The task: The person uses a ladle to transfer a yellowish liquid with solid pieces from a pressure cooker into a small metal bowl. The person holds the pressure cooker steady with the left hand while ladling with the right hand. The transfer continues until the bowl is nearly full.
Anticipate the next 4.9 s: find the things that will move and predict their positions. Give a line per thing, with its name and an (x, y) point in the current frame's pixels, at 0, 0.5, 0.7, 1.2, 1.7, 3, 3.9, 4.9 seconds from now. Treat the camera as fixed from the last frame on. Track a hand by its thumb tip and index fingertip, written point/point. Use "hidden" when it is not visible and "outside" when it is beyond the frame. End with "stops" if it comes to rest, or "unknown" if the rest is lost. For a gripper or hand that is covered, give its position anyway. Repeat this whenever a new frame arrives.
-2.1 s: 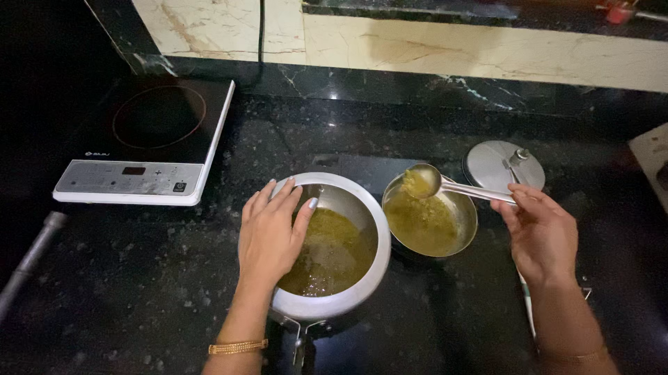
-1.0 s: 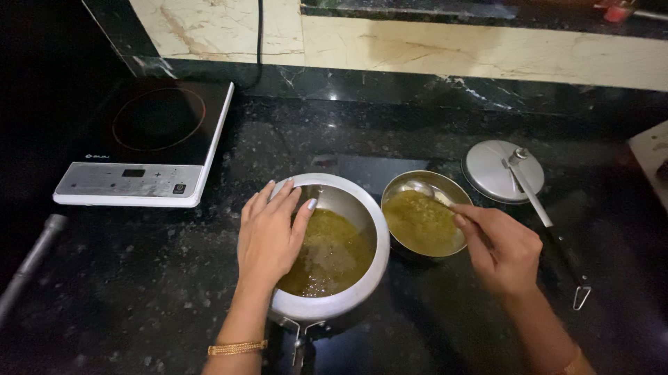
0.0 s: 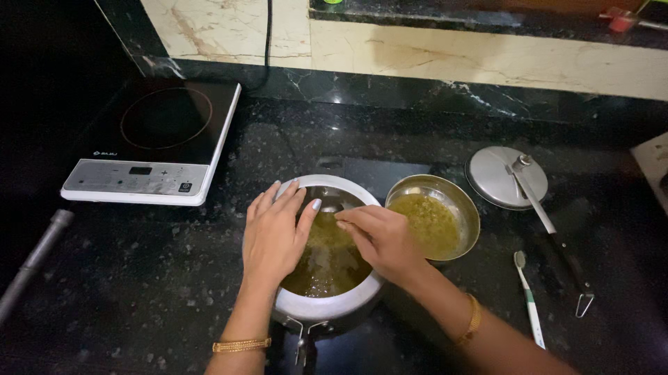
steel ladle: (336, 211) (331, 229) (325, 246) (328, 269) (332, 264) (483, 194) (457, 186) (330, 210)
right hand: (343, 226)/(340, 216) (335, 238)/(331, 226) (332, 246)/(333, 237) (323, 265)/(341, 269) (335, 251)/(335, 250) (540, 192)/(530, 193) (496, 194)/(491, 184) (338, 218)/(338, 210)

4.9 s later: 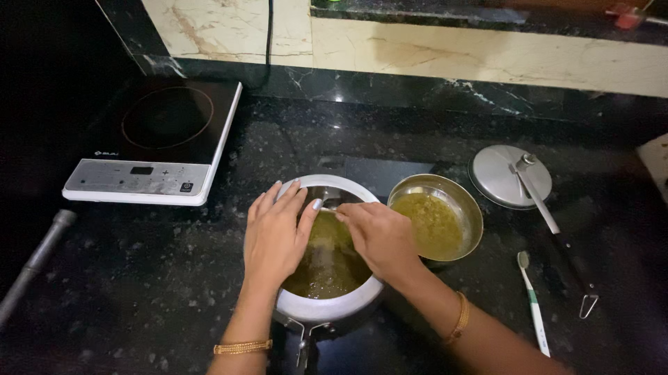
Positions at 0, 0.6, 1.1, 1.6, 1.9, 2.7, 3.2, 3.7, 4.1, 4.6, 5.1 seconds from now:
steel ladle: (332, 210) (341, 239) (341, 263) (378, 228) (389, 224) (431, 193) (483, 208) (487, 201) (469, 194) (415, 201) (355, 212)
right hand: (340, 219)/(340, 211) (336, 241)/(348, 241) (353, 231)/(348, 235) (427, 199)/(417, 203) (440, 200)/(429, 201) (499, 184)/(485, 183) (543, 205)/(530, 204) (534, 202)/(526, 196) (503, 205)/(499, 194) (481, 206)/(470, 198) (369, 221)/(364, 210)

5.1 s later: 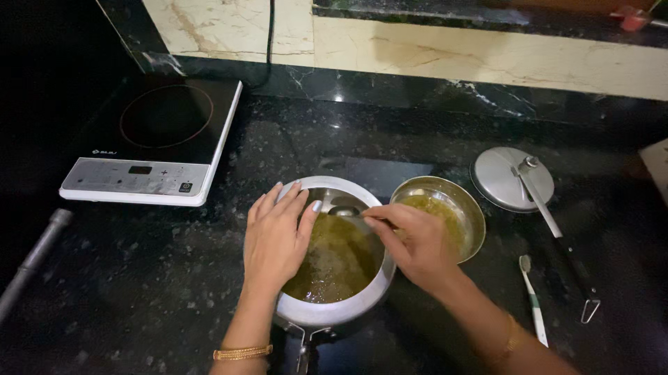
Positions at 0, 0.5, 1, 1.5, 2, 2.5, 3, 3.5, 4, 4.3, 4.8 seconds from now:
steel ladle: (357, 213) (341, 211) (349, 234) (334, 273) (340, 262) (381, 231) (381, 228) (383, 226) (387, 224) (430, 189) (483, 210)
right hand: (370, 222)/(366, 211) (352, 223)/(346, 211) (351, 230)/(355, 229) (339, 256)/(337, 250) (378, 229)/(371, 226) (432, 217)/(422, 214) (433, 221)/(423, 215) (435, 225)/(427, 215) (441, 221)/(431, 213) (497, 200)/(486, 192) (521, 222)/(517, 213)

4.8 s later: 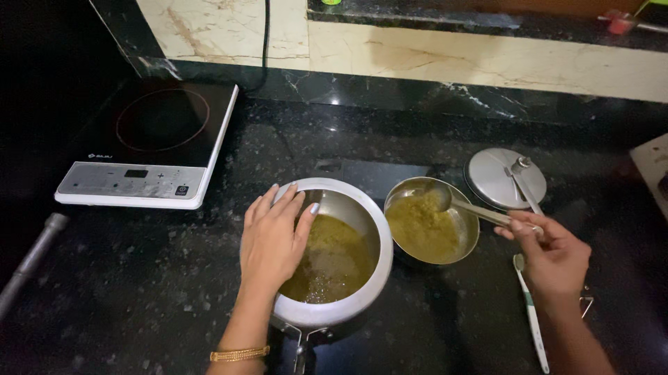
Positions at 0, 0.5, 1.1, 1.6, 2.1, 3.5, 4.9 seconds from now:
steel ladle: (478, 211) (459, 213) (359, 234) (345, 220) (344, 255) (363, 242) (466, 214)
right hand: (515, 223)/(511, 214) (487, 240)/(480, 224) (397, 245)/(390, 231) (367, 237)/(350, 220) (359, 255)/(347, 250) (411, 245)/(402, 237) (512, 230)/(505, 223)

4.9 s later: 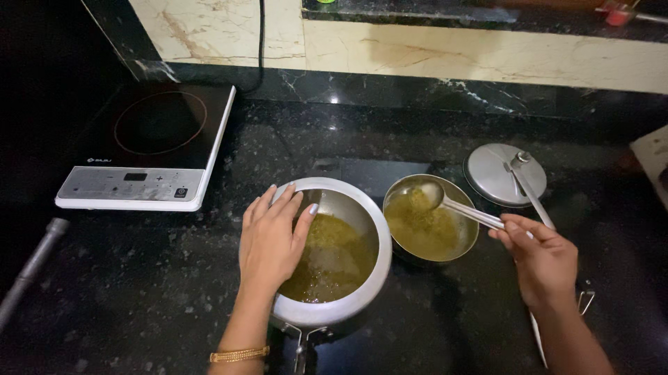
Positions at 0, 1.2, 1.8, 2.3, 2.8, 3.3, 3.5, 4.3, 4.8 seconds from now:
steel ladle: (466, 210) (451, 200) (349, 229) (323, 224) (326, 237) (327, 270) (327, 265) (431, 204) (493, 216)
right hand: (512, 226)/(504, 218) (494, 223)/(491, 208) (371, 228)/(369, 205) (325, 232)/(326, 222) (325, 238)/(327, 234) (329, 252)/(326, 247) (351, 232)/(347, 228) (492, 201)/(486, 195) (543, 220)/(542, 217)

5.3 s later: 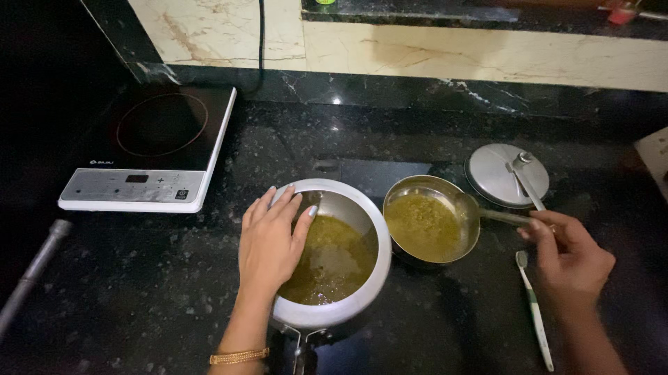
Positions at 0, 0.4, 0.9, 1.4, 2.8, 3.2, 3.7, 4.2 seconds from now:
steel ladle: (495, 216) (481, 210) (385, 220) (339, 221) (361, 251) (377, 235) (388, 223) (495, 192)
right hand: (535, 221)/(537, 212) (513, 221)/(522, 196) (433, 218)/(438, 195) (347, 226)/(348, 214) (405, 221)/(399, 216) (423, 217)/(418, 211) (443, 211)/(438, 202) (552, 201)/(552, 193)

